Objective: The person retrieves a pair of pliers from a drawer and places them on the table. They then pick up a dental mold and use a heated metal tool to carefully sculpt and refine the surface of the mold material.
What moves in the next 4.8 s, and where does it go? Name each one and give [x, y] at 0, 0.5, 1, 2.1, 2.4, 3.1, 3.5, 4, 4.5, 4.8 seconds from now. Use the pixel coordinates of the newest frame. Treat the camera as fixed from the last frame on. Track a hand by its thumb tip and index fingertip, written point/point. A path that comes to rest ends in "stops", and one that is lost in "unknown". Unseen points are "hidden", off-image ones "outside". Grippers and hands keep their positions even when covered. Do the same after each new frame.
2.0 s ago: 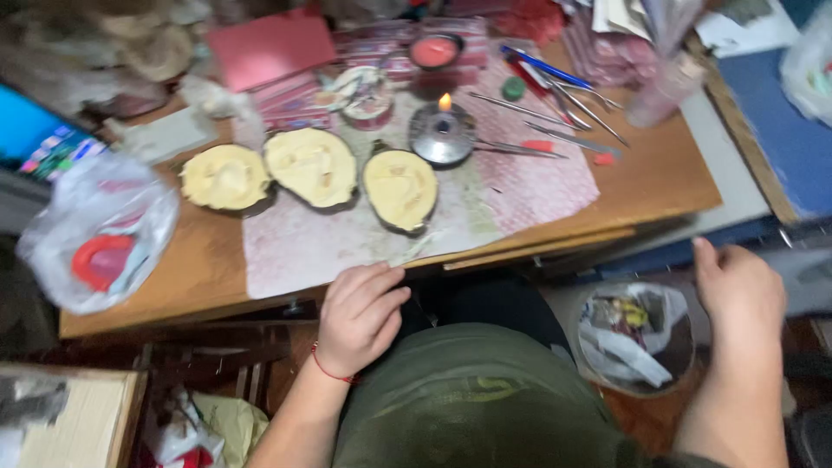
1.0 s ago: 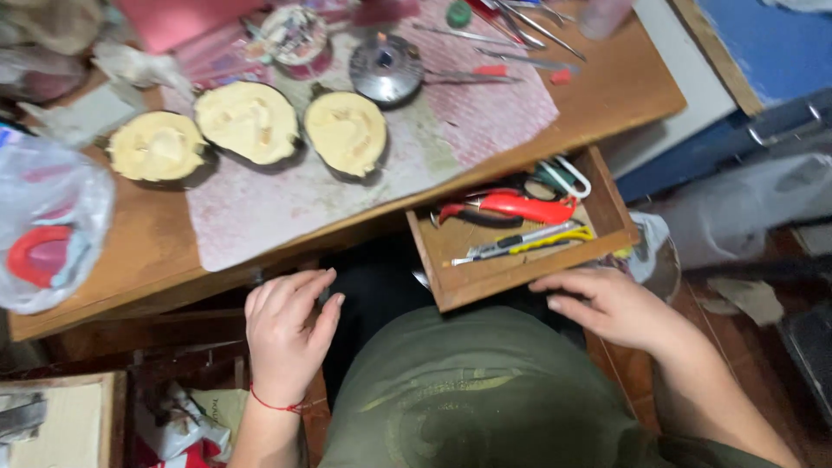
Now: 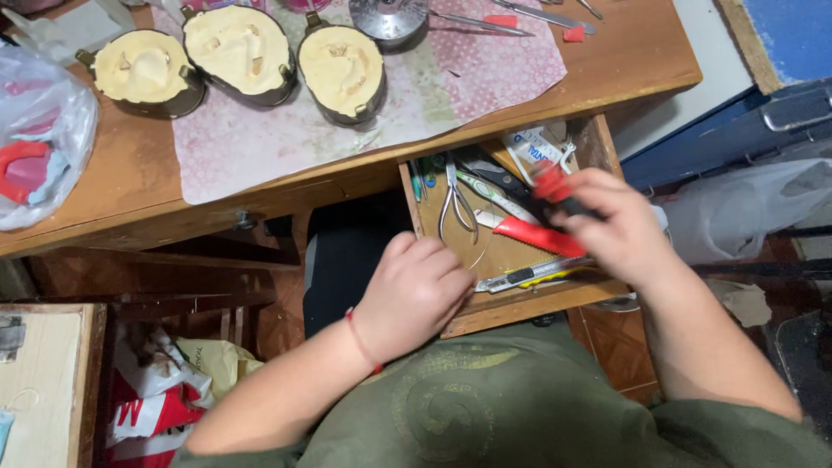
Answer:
red-handled cutting pliers: [559, 192] [628, 178] [640, 167] [548, 236] [581, 223] [560, 232] [579, 239] [564, 245] [559, 242] [559, 241]
thin metal wire: [478, 257] hidden hidden [475, 230] [473, 234] [363, 226] [382, 204] [371, 200] stops
left hand: [473, 281]/[462, 284] [469, 173]/[471, 177] [553, 219]/[551, 201] [473, 218]/[483, 161] [471, 204]/[489, 216] [496, 228]/[512, 194] [532, 247]/[570, 198] [520, 246]/[561, 199] [515, 245]/[554, 197] [514, 246]/[553, 195]
right hand: [562, 221]/[553, 217] [611, 205]/[599, 199] [611, 202]/[607, 206] [557, 259]/[537, 241] [590, 248]/[558, 222] [588, 267]/[547, 232] [606, 274]/[574, 248] [589, 277]/[556, 252] [585, 273]/[552, 254] [584, 273]/[559, 253]

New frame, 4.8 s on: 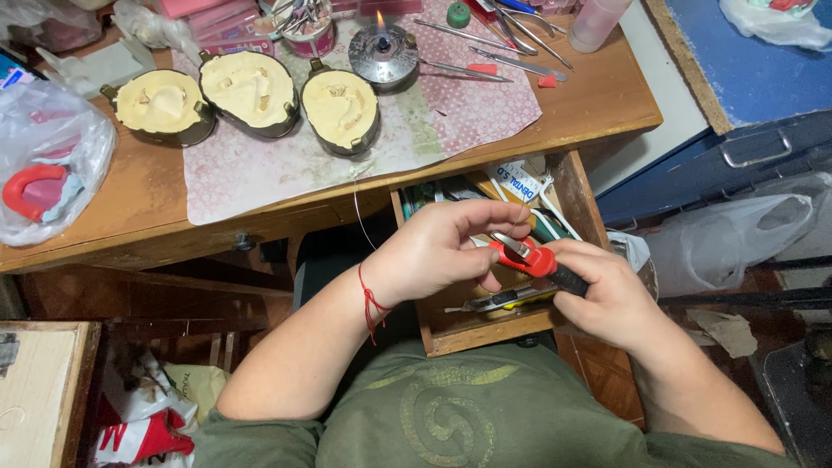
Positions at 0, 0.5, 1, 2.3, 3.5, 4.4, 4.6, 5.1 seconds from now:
red-handled cutting pliers: [538, 261] [545, 265] [556, 271] [589, 272] [584, 268] [663, 237] [644, 243] [493, 223]
left hand: [493, 262]/[528, 217] [491, 267]/[519, 178] [511, 269]/[550, 245] [550, 269]/[587, 237] [543, 259]/[580, 228] [542, 293]/[567, 292] [508, 288]/[534, 275] [454, 281]/[468, 268]
right hand: [562, 291]/[538, 272] [574, 279]/[568, 275] [573, 290]/[543, 248] [602, 310]/[574, 287] [606, 301]/[606, 272] [685, 272]/[675, 229] [657, 276]/[655, 234] [498, 261]/[504, 206]

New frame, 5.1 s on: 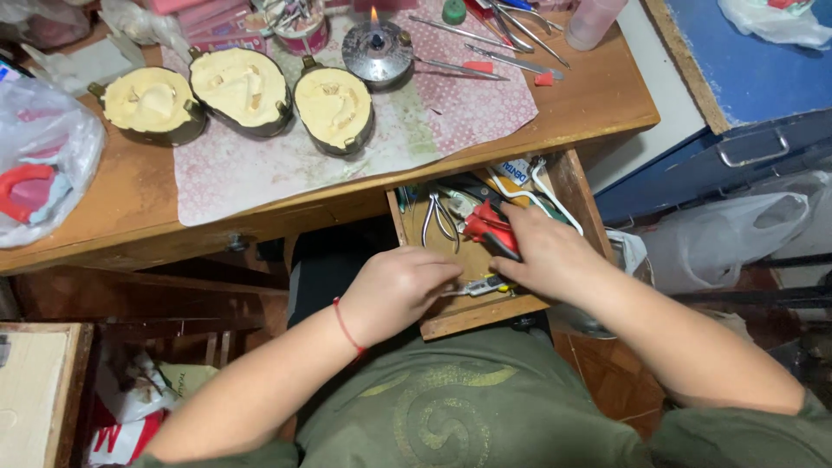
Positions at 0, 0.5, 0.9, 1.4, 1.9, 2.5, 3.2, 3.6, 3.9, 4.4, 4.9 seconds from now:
wooden drawer: [501, 244] [483, 210] [451, 67] stops
red-handled cutting pliers: [489, 226] [483, 206] hidden hidden hidden hidden hidden hidden hidden hidden hidden
steel pliers: [517, 22] [517, 22] [517, 22] [517, 22] [508, 29] [512, 32] [411, 111] [426, 85] [442, 91] [407, 143] [420, 168]
thin metal wire: hidden hidden hidden hidden hidden hidden [364, 130] [375, 131] [385, 123] [378, 129] [407, 153]
left hand: [449, 285]/[463, 272] [367, 250]/[372, 232] [295, 204]/[296, 201] [305, 177]/[303, 179] [330, 190]/[328, 187] [326, 181]/[328, 181] [331, 110]/[335, 106] [356, 116]/[354, 113] [375, 141]/[364, 137] [356, 110]/[346, 123] [383, 153]/[366, 158]
right hand: [494, 264]/[500, 208] [518, 281]/[523, 218] [516, 74]/[525, 79] [575, 63]/[571, 72] [510, 29]/[519, 45] [516, 18]/[526, 31] [381, 159]/[376, 150] [398, 134]/[388, 134] [406, 136]/[398, 128] [400, 166]/[381, 170] [403, 178]/[413, 204]

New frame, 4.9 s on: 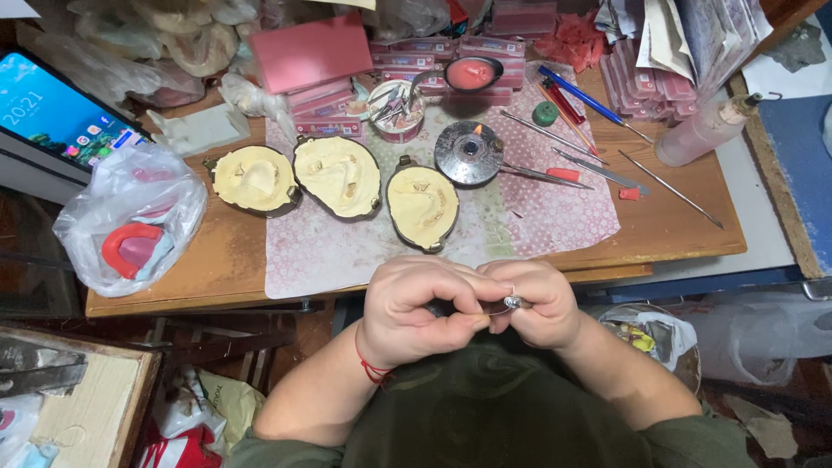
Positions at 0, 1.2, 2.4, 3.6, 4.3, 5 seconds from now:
steel pliers: [511, 303] [514, 305] [504, 286] [565, 201] stops
thin metal wire: [504, 296] [513, 290] [506, 273] hidden [425, 222] [425, 221]
dental mold in metal flask: [421, 205] [421, 205] [421, 205] [410, 218] stops
left hand: [492, 315]/[475, 317] [506, 310]/[493, 315] [493, 295]/[489, 294] [391, 269]/[384, 271] [416, 236]/[409, 236] [418, 234]/[403, 239]
right hand: [489, 304]/[496, 330] [496, 301]/[487, 309] [497, 288]/[486, 288] [483, 232]/[492, 234] [450, 213]/[452, 211] [455, 212]/[458, 211]

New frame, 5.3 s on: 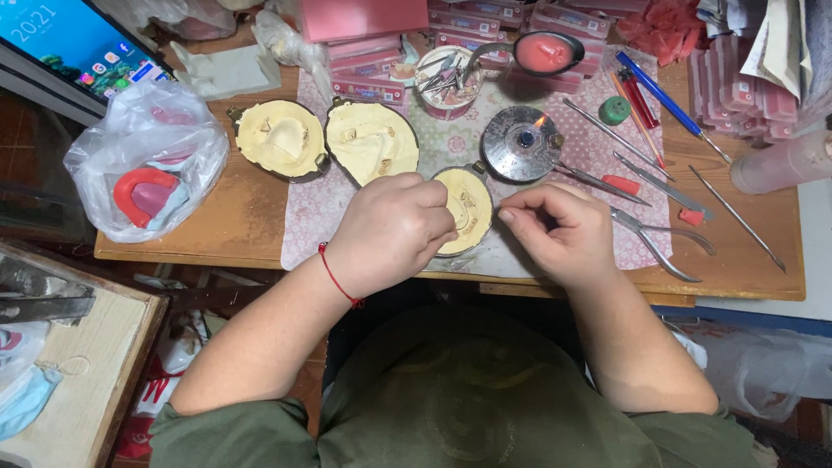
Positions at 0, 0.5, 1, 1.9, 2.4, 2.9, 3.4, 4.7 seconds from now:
thin metal wire: [463, 216] [463, 217] [450, 205] [449, 208] [458, 227] [454, 224] [456, 225] [461, 223]
left hand: [458, 224]/[433, 234] [456, 227]/[438, 230] [434, 220]/[431, 219] [429, 219]/[427, 216] [447, 230]/[442, 229] [452, 263]/[439, 236] [462, 280]/[443, 235] [456, 277]/[445, 230]
right hand: [503, 210]/[505, 210] [504, 211]/[508, 210] [505, 211]/[507, 210] [503, 213]/[504, 211] [467, 208]/[470, 212] [468, 205]/[479, 208] [471, 201]/[482, 206] [487, 213]/[478, 211]

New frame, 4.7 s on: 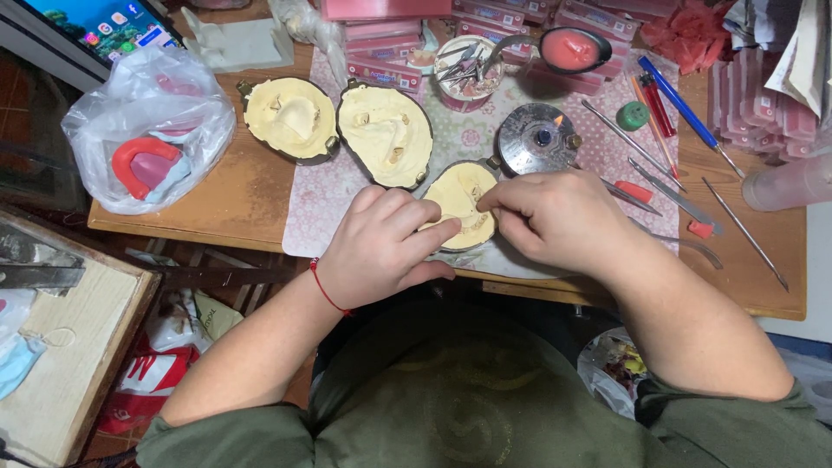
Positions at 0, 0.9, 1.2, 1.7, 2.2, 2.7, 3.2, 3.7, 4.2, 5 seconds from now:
left hand: [462, 273]/[454, 224] [465, 270]/[446, 227] [458, 268]/[450, 227] [462, 263]/[448, 230] [464, 264]/[449, 229] [463, 260]/[450, 230] [464, 263]/[450, 231] [468, 261]/[452, 236] stops
right hand: [498, 210]/[488, 208] [498, 216]/[493, 214] [502, 213]/[494, 211] [497, 219]/[490, 215] [490, 225]/[487, 218] [493, 239]/[488, 227] [489, 242]/[490, 229] [496, 240]/[493, 223] [503, 228]/[502, 222] [472, 245]/[481, 238]

